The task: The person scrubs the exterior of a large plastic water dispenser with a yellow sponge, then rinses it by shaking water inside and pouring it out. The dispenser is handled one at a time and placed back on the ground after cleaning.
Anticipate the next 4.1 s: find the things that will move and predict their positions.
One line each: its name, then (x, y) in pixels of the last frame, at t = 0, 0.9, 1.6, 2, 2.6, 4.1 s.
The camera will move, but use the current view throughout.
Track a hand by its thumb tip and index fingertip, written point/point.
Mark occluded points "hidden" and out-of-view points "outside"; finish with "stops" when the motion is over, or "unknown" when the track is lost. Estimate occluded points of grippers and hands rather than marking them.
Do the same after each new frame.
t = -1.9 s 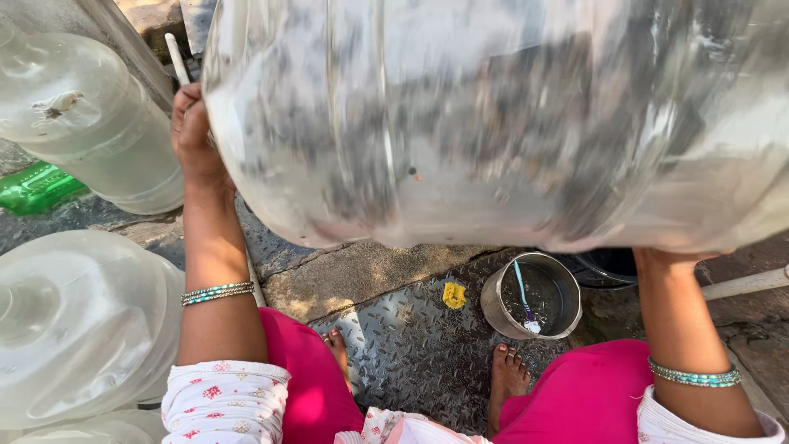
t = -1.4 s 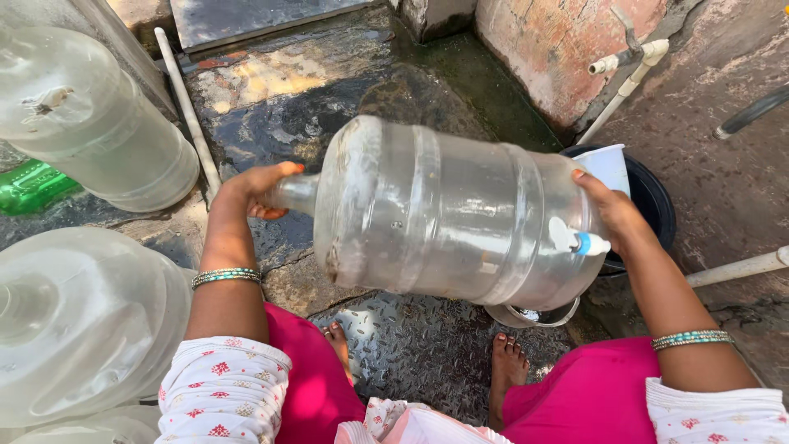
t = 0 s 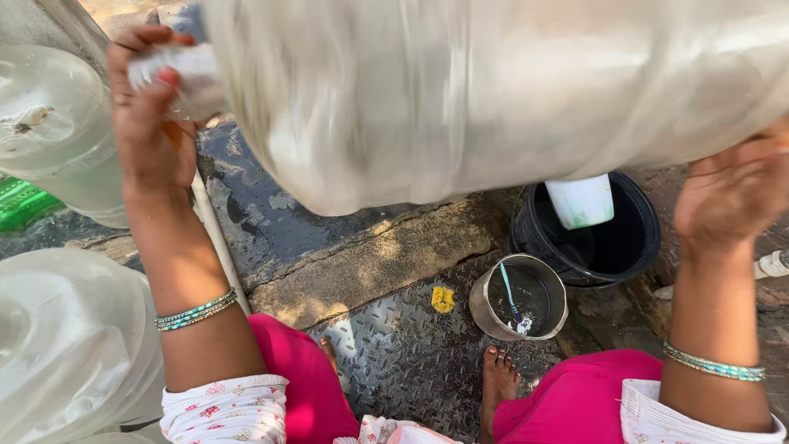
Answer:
clear plastic water jug with tap: (493, 74) (426, 192) (489, 100) (428, 199) (492, 94) (423, 242)
left hand: (186, 89)/(172, 72) (236, 140)/(243, 147) (201, 86)/(223, 101) (246, 137)/(240, 149) (168, 82)/(172, 94) (265, 166)/(256, 184)
right hand: (709, 154)/(707, 118) (569, 170)/(572, 186) (702, 147)/(663, 114) (575, 170)/(578, 184) (712, 152)/(697, 106) (540, 191)/(549, 215)

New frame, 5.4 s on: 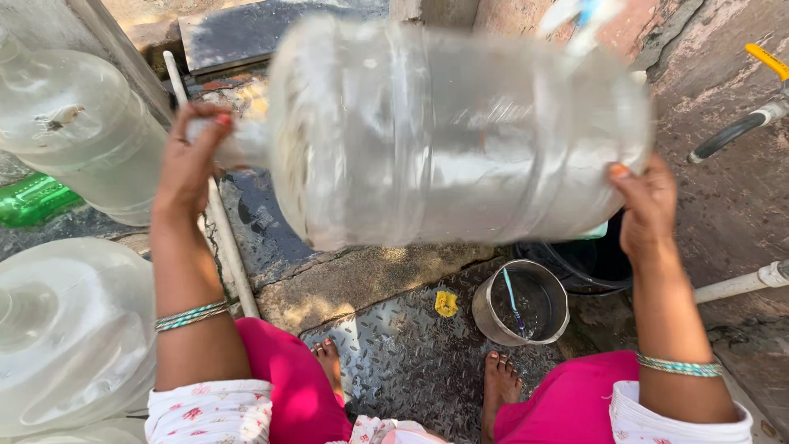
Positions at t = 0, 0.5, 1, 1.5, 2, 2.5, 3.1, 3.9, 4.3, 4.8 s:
clear plastic water jug with tap: (454, 138) (507, 93) (422, 217) (492, 106) (429, 247) (504, 87) (441, 210) (506, 100) (434, 232) (497, 84)
left hand: (227, 127)/(225, 122) (235, 111)/(240, 117) (266, 158)/(260, 176) (165, 120)/(159, 107) (277, 181)/(269, 214) (192, 121)/(209, 102) (258, 138)/(273, 178) (201, 106)/(201, 103) (277, 162)/(276, 197) (203, 110)/(200, 94)
right hand: (616, 167)/(610, 160) (685, 163)/(679, 121) (551, 190)/(545, 200) (677, 172)/(666, 121) (553, 203)/(555, 222) (681, 196)/(665, 146) (591, 186)/(580, 186) (714, 175)/(681, 130) (565, 191)/(564, 214) (729, 184)/(687, 131)

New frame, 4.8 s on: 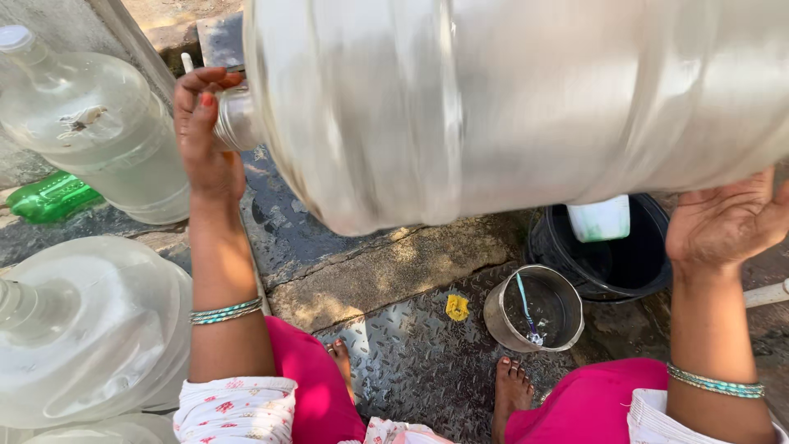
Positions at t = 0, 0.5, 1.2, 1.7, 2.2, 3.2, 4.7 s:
clear plastic water jug with tap: (518, 86) (474, 185) (515, 86) (468, 174) (504, 90) (478, 144) (528, 104)
left hand: (224, 107)/(222, 90) (283, 139)/(293, 169) (216, 120)/(208, 104) (256, 115)/(277, 148) (234, 111)/(218, 90) (273, 137)/(277, 137) (212, 109)/(211, 103)
right hand: (753, 192)/(709, 137) (643, 172)/(619, 168) (734, 198)/(727, 150) (641, 181)/(616, 178) (690, 179)/(693, 150) (628, 172)/(649, 150) (694, 182)/(691, 137)

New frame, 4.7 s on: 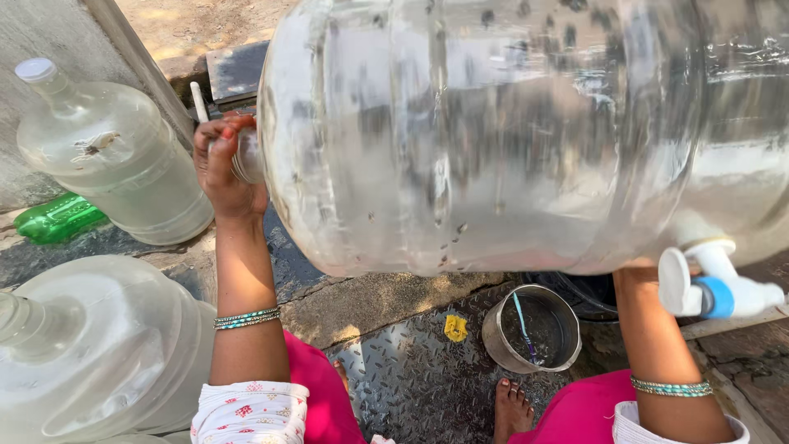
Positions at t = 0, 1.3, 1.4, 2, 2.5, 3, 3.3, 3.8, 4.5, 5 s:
clear plastic water jug with tap: (524, 130) (430, 260) (437, 264) (437, 80) (413, 217) (482, 107) (438, 227) (475, 119) (439, 224) (471, 128)
left hand: (226, 133)/(225, 127) (490, 214)/(457, 157) (466, 208)/(432, 155) (217, 117)/(183, 90) (327, 139)/(286, 141) (298, 152)/(269, 93) (350, 165)/(312, 184) (281, 150)/(251, 98) (336, 168)/(304, 178) (264, 159)/(268, 112)
right hand: (685, 203)/(680, 161) (444, 208)/(473, 190) (433, 202)/(464, 184) (648, 142)/(633, 128) (555, 252)/(542, 261) (702, 172)/(690, 163) (606, 215)/(591, 230) (710, 174)/(678, 159) (630, 201)/(614, 223) (729, 177)/(683, 176)

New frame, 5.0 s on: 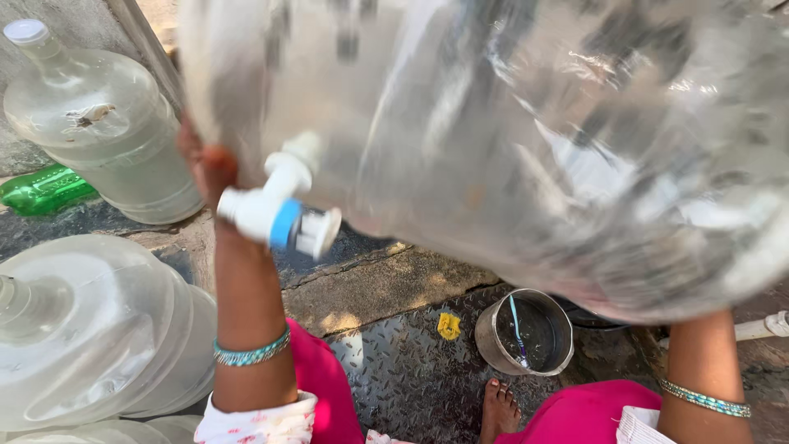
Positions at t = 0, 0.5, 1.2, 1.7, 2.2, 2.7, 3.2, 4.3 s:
clear plastic water jug with tap: (487, 130) (449, 228) (479, 136) (482, 135) (547, 93) (455, 267) (415, 215) (421, 236)
left hand: (264, 152)/(269, 100) (348, 157)/(327, 173) (322, 143)/(297, 98) (309, 126)/(292, 97) (334, 28)/outside (367, 192)/(323, 200) (306, 152)/(291, 173) (343, 171)/(303, 184)
right hand: (749, 196)/(698, 190) (635, 223)/(622, 254) (666, 214)/(646, 211) (681, 195)/(662, 185) outside/(759, 134) (612, 242)/(601, 261) (642, 228)/(594, 240) (595, 237)/(564, 267)

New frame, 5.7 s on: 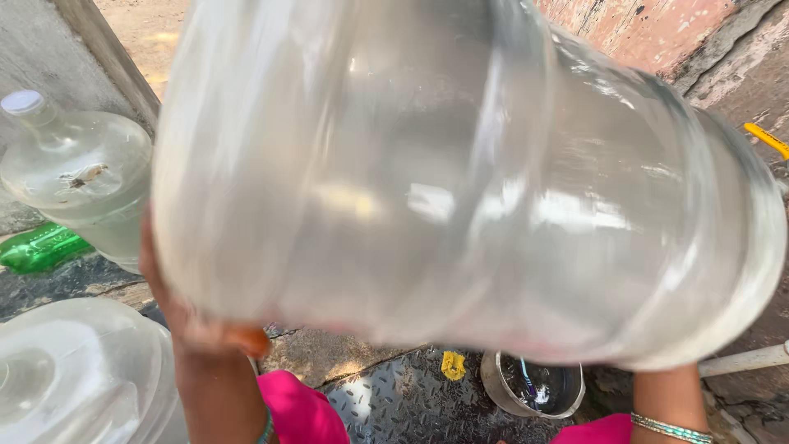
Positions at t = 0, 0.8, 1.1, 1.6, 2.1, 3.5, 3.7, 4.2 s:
clear plastic water jug with tap: (456, 185) (464, 202) (475, 189) (438, 288) (504, 188) (442, 308) (450, 275) (463, 194)
left hand: (206, 244)/(197, 184) (269, 202)/(282, 182) (295, 232)/(270, 170) (342, 224)/(311, 240) (331, 326)/(242, 201) (354, 238)/(323, 265) (348, 230)/(328, 249) (294, 228)/(275, 178)
right hand: (722, 233)/(677, 222) (701, 243)/(677, 237) (717, 254)/(687, 229) (612, 261)/(598, 280) (719, 226)/(674, 213) (590, 274)/(593, 294) (627, 253)/(617, 270) (696, 240)/(667, 225)

